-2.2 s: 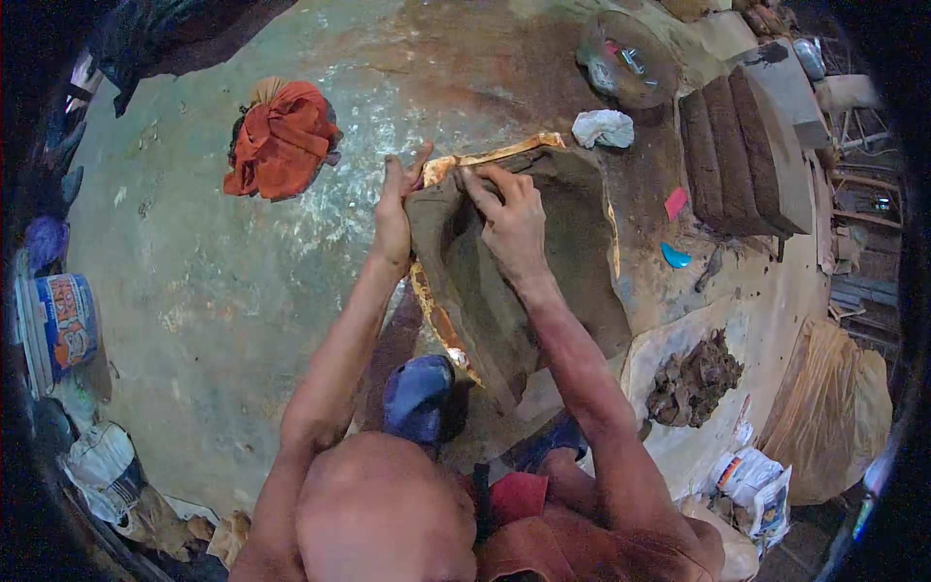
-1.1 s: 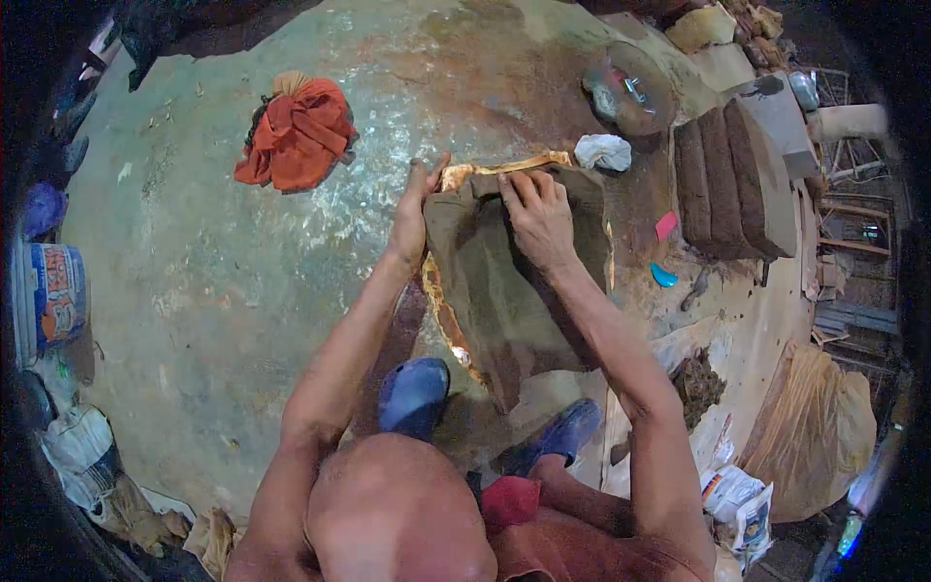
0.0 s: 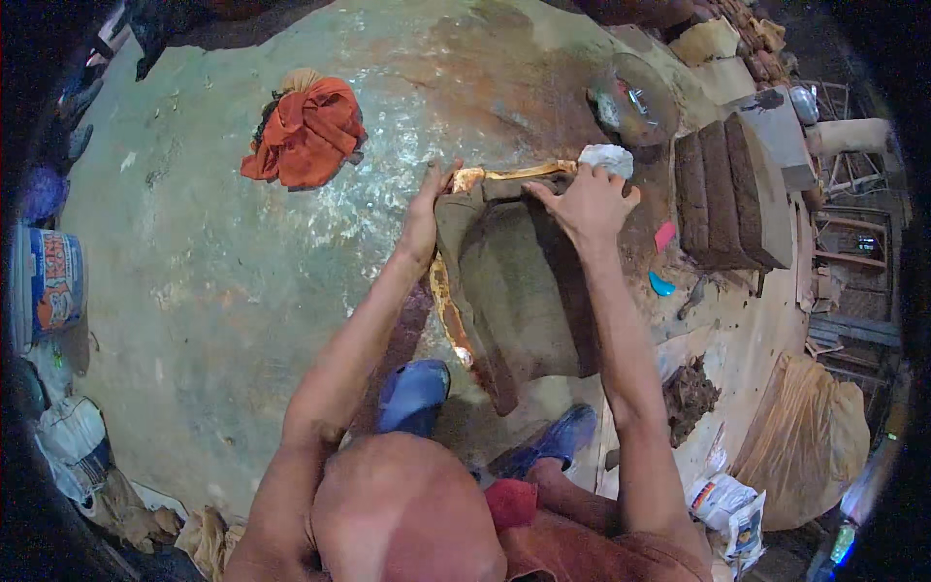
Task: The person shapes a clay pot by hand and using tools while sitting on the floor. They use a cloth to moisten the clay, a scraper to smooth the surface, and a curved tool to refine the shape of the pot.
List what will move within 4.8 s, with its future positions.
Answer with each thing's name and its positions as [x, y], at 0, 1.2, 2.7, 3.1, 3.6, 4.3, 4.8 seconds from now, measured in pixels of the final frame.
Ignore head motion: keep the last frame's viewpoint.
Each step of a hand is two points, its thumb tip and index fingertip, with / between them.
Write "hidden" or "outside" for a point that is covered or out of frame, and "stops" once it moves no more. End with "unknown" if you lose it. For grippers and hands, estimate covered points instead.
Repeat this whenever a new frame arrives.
blue plastic scraper: [662, 285] [662, 285] [662, 285] [662, 285] [662, 285] [662, 285] [672, 241]
left hand: [433, 163]/[465, 165] [483, 184]/[478, 182] [458, 147]/[469, 164] [461, 149]/[470, 172] [444, 139]/[468, 161] [371, 193]/[409, 199] [396, 180]/[387, 160]
right hand: [539, 187]/[586, 166] [525, 227]/[534, 171] [550, 227]/[563, 230] [522, 213]/[531, 210] [511, 208]/[500, 219] [662, 307]/[672, 295] [679, 247]/[687, 235]

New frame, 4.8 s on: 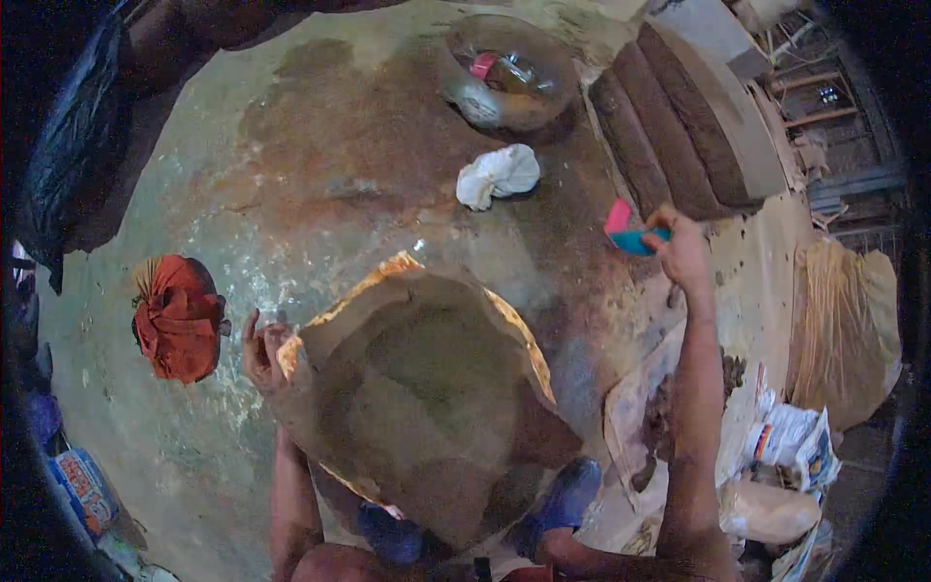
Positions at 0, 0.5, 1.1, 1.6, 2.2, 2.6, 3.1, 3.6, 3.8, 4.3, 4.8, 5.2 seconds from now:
clay-lined pot mold: [422, 400] [430, 397] [430, 397] [453, 396] [432, 414] [433, 409] [436, 399] [439, 402] [439, 409] [458, 416] [465, 419] [479, 416]
blue plastic scraper: [637, 240] [515, 81] [487, 208] [387, 313] [370, 342] [422, 467] [378, 331] [468, 457] [424, 312] [475, 453] [484, 338] [499, 365]
left hand: [279, 334]/[265, 312] [298, 335]/[289, 319] [275, 347]/[280, 316] [346, 410]/[336, 377] [285, 374]/[327, 341] [273, 369]/[321, 331] [315, 386]/[330, 359] [324, 384]/[336, 355] [330, 377]/[332, 340] [357, 365]/[353, 323] [390, 358]/[384, 313] [406, 354]/[393, 311]
right hand: [650, 237]/[656, 215] [534, 89]/[539, 78] [512, 234]/[510, 196] [407, 336]/[391, 309] [389, 358]/[369, 341] [450, 470]/[418, 467] [415, 348]/[395, 334] [492, 461]/[468, 451] [464, 335]/[443, 315] [489, 457]/[481, 445] [507, 355]/[497, 340] [542, 431]/[533, 421]

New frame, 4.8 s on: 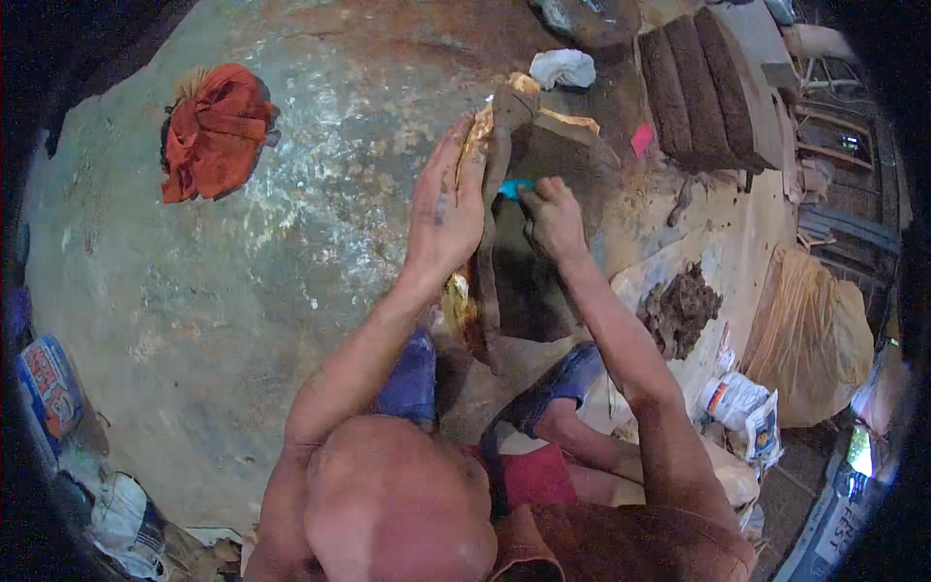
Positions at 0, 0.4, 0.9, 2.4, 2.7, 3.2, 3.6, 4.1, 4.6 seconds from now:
clay-lined pot mold: [527, 226] [540, 225] [552, 231] [503, 225] [498, 226] [502, 227] [548, 256] stops
blue plastic scraper: [515, 189] [524, 216] [535, 250] [486, 85] [475, 93] [441, 170] [442, 276] [486, 316] [658, 330]
long clay strip: hidden hidden hidden hidden hidden [406, 227] [402, 218] [408, 238] [668, 254]
left hand: [475, 153]/[469, 121] [489, 153]/[479, 120] [499, 155]/[488, 126] [408, 134]/[389, 101] [437, 133]/[420, 97] [433, 131]/[425, 97] [399, 115]/[387, 77] [397, 159]/[375, 98] [589, 228]/[626, 154]
right hand: [532, 209]/[525, 194] [562, 278]/[555, 266] [544, 264]/[540, 250] [492, 102]/[508, 98] [482, 92]/[480, 86] [439, 163]/[439, 159] [445, 270]/[445, 257] [500, 333]/[498, 326] [666, 334]/[677, 321]

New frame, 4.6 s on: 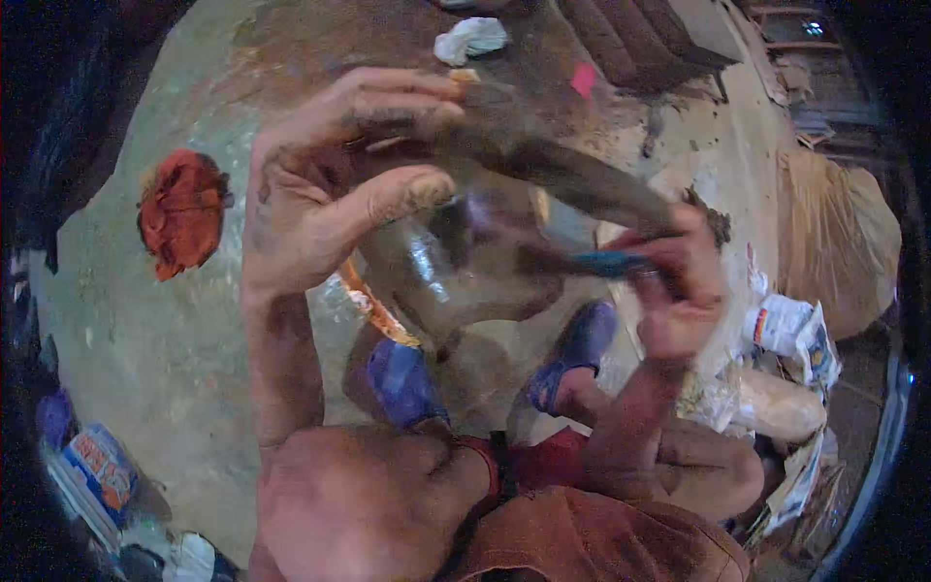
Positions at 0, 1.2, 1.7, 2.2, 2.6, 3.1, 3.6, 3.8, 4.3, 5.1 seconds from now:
clay-lined pot mold: [451, 240] [451, 240] [451, 240] [451, 240] [451, 240] [451, 240] [451, 240] [451, 240] [415, 183] [421, 173]
blue plastic scraper: [611, 263] [557, 184] [538, 185] [436, 164] [376, 169] [276, 223] [431, 148] [515, 109] [540, 204] [272, 257]
long clay strip: hidden [452, 124] [516, 142] [529, 115] [300, 105] [307, 96] hidden hidden hidden hidden
left hand: [422, 178]/[419, 85] [317, 203]/[294, 166] [521, 157]/[538, 134] [542, 117]/[541, 97] [269, 49]/[294, 25] [300, 125]/[288, 87] [445, 228]/[411, 133] [315, 305]/[319, 280] [326, 144]/[321, 127] [351, 266]/[342, 246]
right hand: [621, 266]/[632, 247] [562, 188]/[558, 187] [536, 187]/[528, 188] [435, 160]/[437, 166] [378, 167]/[374, 178] [297, 222]/[302, 226] [443, 162]/[446, 177] [513, 114]/[519, 132] [548, 201]/[543, 209] [321, 239]/[334, 230]

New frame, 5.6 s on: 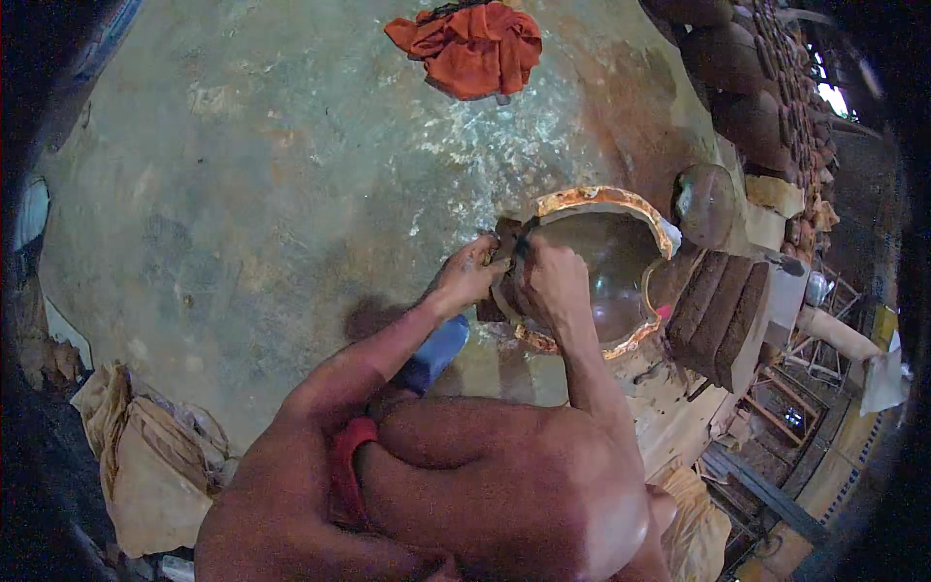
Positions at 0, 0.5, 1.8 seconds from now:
blue plastic scraper: [525, 233] [614, 300] [572, 386]
short clay strip: [499, 269] [449, 230] hidden
left hand: [506, 262]/[503, 252] [449, 223]/[439, 213] [561, 209]/[544, 190]
right hand: [531, 261]/[538, 255] [628, 308]/[628, 306] [582, 352]/[571, 335]

